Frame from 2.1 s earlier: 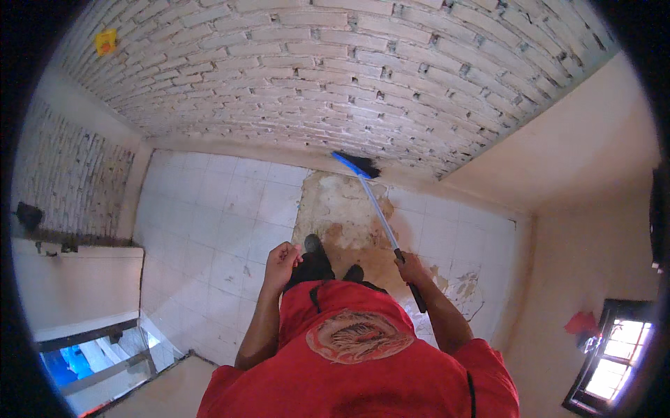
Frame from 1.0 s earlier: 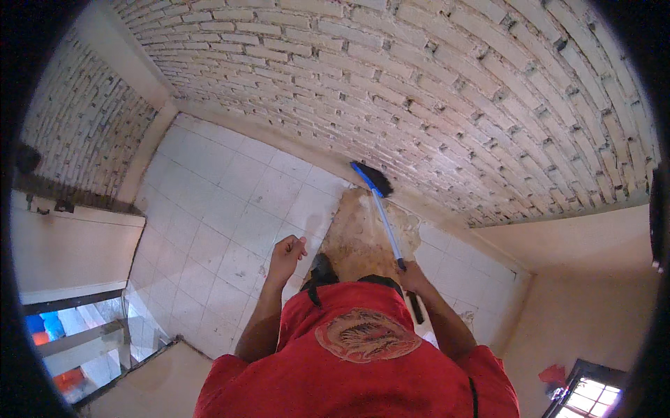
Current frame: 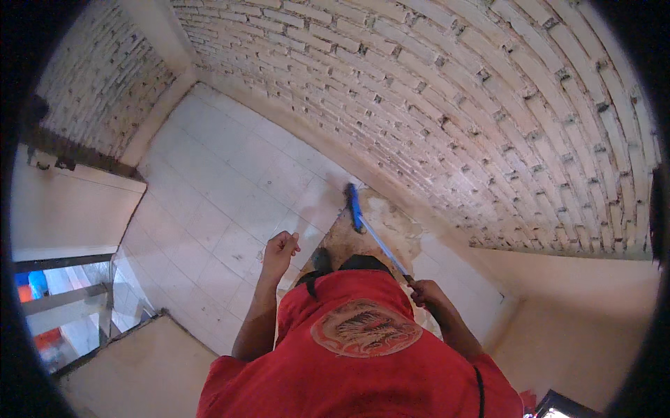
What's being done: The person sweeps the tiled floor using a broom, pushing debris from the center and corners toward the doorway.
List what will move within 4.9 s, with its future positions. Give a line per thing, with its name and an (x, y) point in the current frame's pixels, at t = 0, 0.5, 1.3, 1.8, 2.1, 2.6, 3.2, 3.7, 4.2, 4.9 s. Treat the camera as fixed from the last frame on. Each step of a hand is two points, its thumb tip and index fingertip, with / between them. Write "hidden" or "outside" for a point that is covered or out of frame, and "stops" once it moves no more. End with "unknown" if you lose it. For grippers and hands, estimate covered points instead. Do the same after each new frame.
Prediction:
blue broom with black bristles: (372, 234) (387, 219) (364, 189) (316, 170) (368, 193) (292, 164) (372, 232) (289, 200) (332, 182) (303, 139)
left hand: (296, 235)/(295, 249) (299, 232)/(300, 247) (305, 244)/(312, 255) (286, 272)/(295, 282) (277, 256)/(285, 268) (271, 290)/(279, 299) (273, 269)/(280, 280) (266, 284)/(272, 294) (256, 284)/(265, 293) (262, 194)/(272, 204)
right hand: (411, 284)/(410, 287) (389, 234)/(391, 239) (392, 213)/(400, 216) (349, 191)/(354, 195) (402, 222)/(405, 225) (314, 190)/(317, 192) (396, 245)/(401, 248) (320, 216)/(327, 219) (350, 202)/(354, 206) (321, 157)/(323, 157)

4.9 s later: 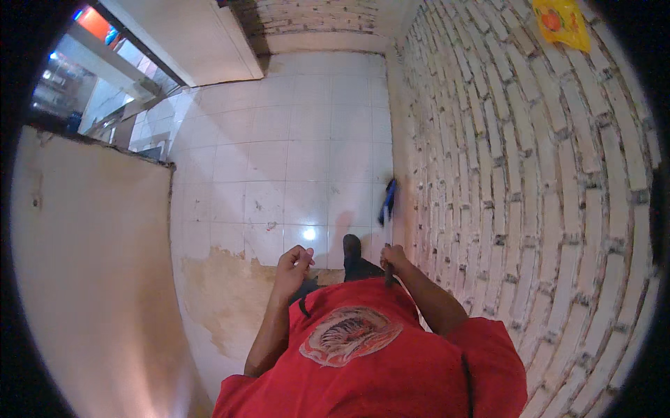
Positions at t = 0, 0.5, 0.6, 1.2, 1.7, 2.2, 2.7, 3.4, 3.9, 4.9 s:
blue broom with black bristles: (388, 219) (403, 198) (388, 195) (377, 190) (388, 174) (347, 162) (316, 289) (335, 180) (319, 265) (273, 273)
left hand: (310, 250)/(308, 263) (301, 242)/(303, 255) (300, 242)/(302, 256) (282, 249)/(285, 261) (263, 258)/(268, 271) (285, 292)/(293, 301) (294, 318)/(302, 323) (281, 319)/(278, 317) (290, 302)/(290, 300) (269, 337)/(270, 336)
right hand: (383, 246)/(384, 248) (402, 232)/(403, 234) (388, 218)/(391, 220) (381, 210)/(382, 213) (391, 202)/(394, 205) (377, 182)/(380, 181) (376, 280)/(377, 281) (369, 187)/(373, 184) (355, 240)/(357, 237) (290, 252)/(293, 251)

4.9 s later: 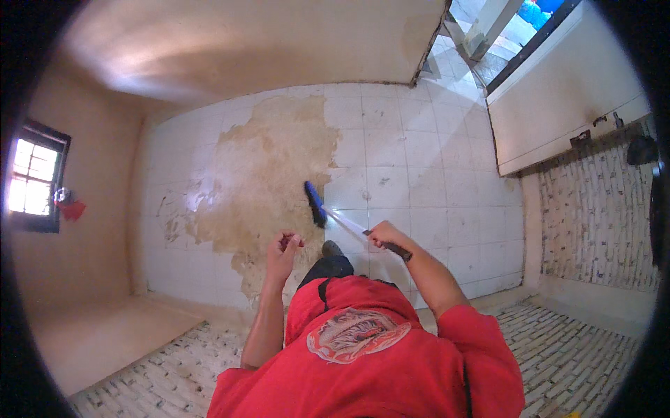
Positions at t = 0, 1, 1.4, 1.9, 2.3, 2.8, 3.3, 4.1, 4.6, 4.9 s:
blue broom with black bristles: (344, 220) (377, 167) (424, 119) (333, 133) (391, 105) (342, 91) (376, 77) (301, 60) (363, 52) (367, 47)
left hand: (295, 238)/(296, 237) (304, 150)/(305, 151) (323, 126)/(324, 128) (308, 117)/(309, 119) (277, 107)/(279, 110) (282, 74)/(284, 77) (296, 41)/(297, 44) (281, 24)/(281, 26) (270, 24)/(271, 25) (277, 22)/(278, 24)
right hand: (369, 239)/(370, 241) (403, 185)/(407, 188) (446, 135)/(450, 137) (365, 144)/(368, 145) (416, 118)/(416, 116) (377, 98)/(373, 99) (403, 85)/(407, 85) (324, 65)/(326, 68) (384, 57)/(387, 56) (388, 55)/(391, 57)

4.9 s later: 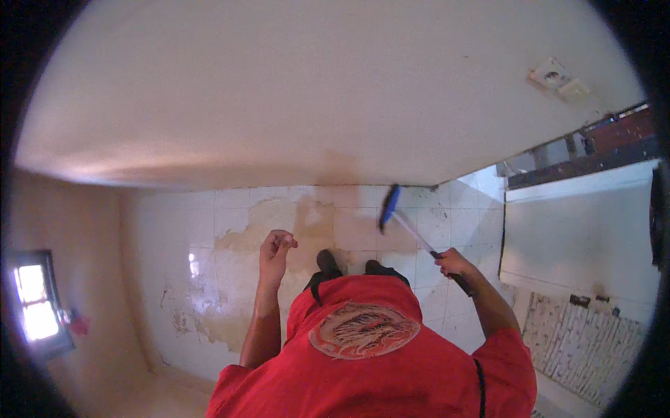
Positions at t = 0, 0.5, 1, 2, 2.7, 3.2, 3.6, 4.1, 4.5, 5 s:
blue broom with black bristles: (412, 232) (379, 220) (470, 224) (480, 220) (481, 215) (474, 209) (482, 212) (488, 221) (461, 239) (470, 236)
left hand: (292, 236)/(294, 238) (322, 230)/(322, 232) (390, 225)/(389, 227) (413, 228)/(411, 229) (410, 229)/(410, 230) (409, 233)/(406, 235) (417, 228)/(414, 230) (416, 229)/(415, 229) (425, 231)/(425, 231) (434, 228)/(431, 230)
right hand: (436, 265)/(439, 267) (402, 241)/(406, 245) (481, 249)/(484, 252) (482, 245)/(483, 249) (480, 244)/(481, 246) (475, 236)/(476, 240) (478, 239)/(479, 242) (481, 247)/(481, 249) (469, 279)/(466, 276) (471, 263)/(472, 264)

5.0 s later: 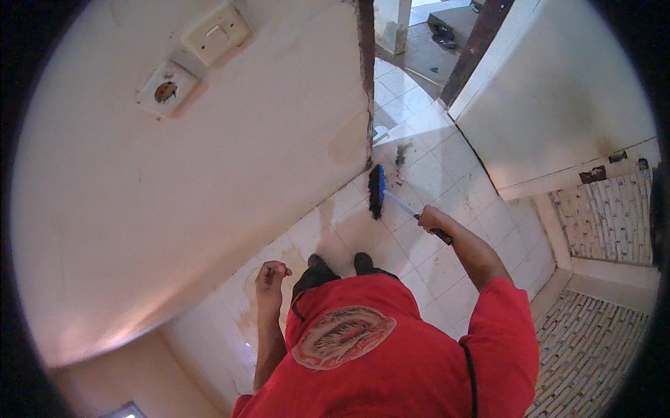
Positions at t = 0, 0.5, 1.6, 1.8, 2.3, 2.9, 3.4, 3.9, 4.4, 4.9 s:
blue broom with black bristles: (399, 204) (403, 250) (399, 241) (392, 274) (387, 251) (373, 365) (425, 346) (447, 301) (445, 345) (475, 296)
left hand: (279, 271)/(280, 272) (320, 215)/(320, 216) (343, 210)/(342, 211) (348, 209)/(347, 209) (354, 201)/(353, 202) (420, 236)/(417, 236) (457, 280)/(452, 278) (481, 282)/(477, 281) (511, 268)/(506, 266) (532, 280)/(527, 279)
right hand: (419, 228)/(421, 228) (419, 331)/(425, 330) (376, 288)/(368, 295) (362, 328)/(356, 333) (363, 288)/(356, 295) (335, 384)/(329, 387) (400, 371)/(397, 375) (421, 347)/(416, 351) (420, 367)/(416, 371) (446, 343)/(441, 346)

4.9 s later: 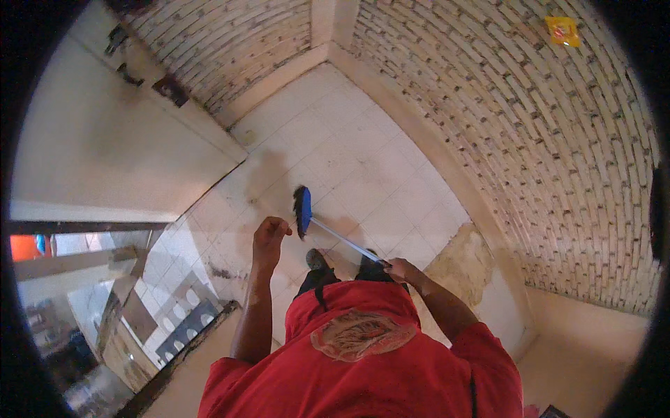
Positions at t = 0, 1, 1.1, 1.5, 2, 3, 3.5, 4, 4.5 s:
blue broom with black bristles: (335, 234) (436, 204) (428, 201) (370, 199) (438, 168) (414, 143) (419, 128) (425, 104) (381, 120)
left hand: (287, 223)/(288, 228) (378, 197)/(376, 197) (380, 198)/(378, 196) (379, 198)/(376, 197) (343, 192)/(341, 191) (325, 146)/(324, 144) (368, 119)/(365, 119) (369, 117)/(367, 117) (368, 136)/(365, 136)
right hand: (387, 270)/(392, 271) (461, 234)/(460, 231) (454, 229)/(453, 226) (414, 217)/(415, 216) (474, 194)/(478, 194) (461, 169)/(463, 168) (447, 140)/(448, 140) (456, 120)/(457, 119) (410, 127)/(408, 125)

